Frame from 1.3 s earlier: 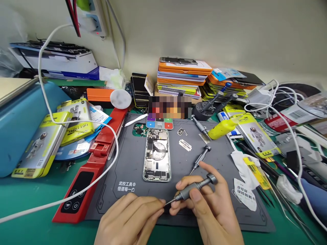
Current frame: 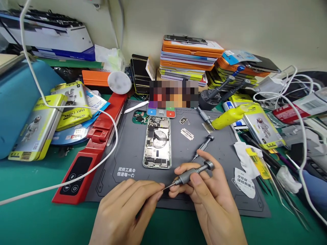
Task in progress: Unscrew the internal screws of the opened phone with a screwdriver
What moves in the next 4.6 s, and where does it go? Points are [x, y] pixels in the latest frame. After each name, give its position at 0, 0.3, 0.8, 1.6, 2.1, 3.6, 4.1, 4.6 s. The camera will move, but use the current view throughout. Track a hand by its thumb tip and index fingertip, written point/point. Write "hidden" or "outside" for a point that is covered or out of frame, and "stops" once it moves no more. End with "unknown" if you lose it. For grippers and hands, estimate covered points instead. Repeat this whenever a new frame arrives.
gray precision screwdriver: [189, 176] [188, 176] [189, 175] [188, 179] [209, 170] [165, 148] [159, 153] [195, 170]
left hand: [152, 191]/[163, 189] [153, 192]/[163, 191] [152, 192]/[167, 191] [154, 195]/[168, 200] [154, 194]/[167, 192] unknown
right hand: [193, 171]/[193, 150] [191, 172]/[191, 151] [189, 169]/[189, 151] [187, 170]/[185, 149] [206, 161]/[220, 138] [170, 153]/[161, 134] [159, 158]/[154, 137] [203, 164]/[209, 133]

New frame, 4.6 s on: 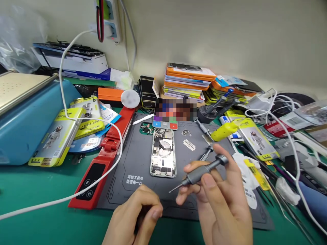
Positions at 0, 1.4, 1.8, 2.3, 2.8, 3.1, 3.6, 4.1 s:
gray precision screwdriver: [199, 174] [189, 180] [191, 183] [187, 182] [189, 182] [189, 181] [190, 181] [187, 166]
left hand: [160, 204]/[161, 215] [157, 205]/[168, 203] [158, 207]/[168, 203] [159, 209]/[170, 207] [157, 207]/[168, 203] [156, 207]/[168, 204] [162, 214]/[174, 198] [164, 206]/[177, 201]
right hand: [205, 169]/[208, 143] [195, 176]/[194, 154] [195, 181]/[199, 155] [191, 174]/[190, 152] [194, 177]/[194, 154] [195, 177]/[195, 154] [192, 177]/[193, 150] [183, 173]/[188, 149]

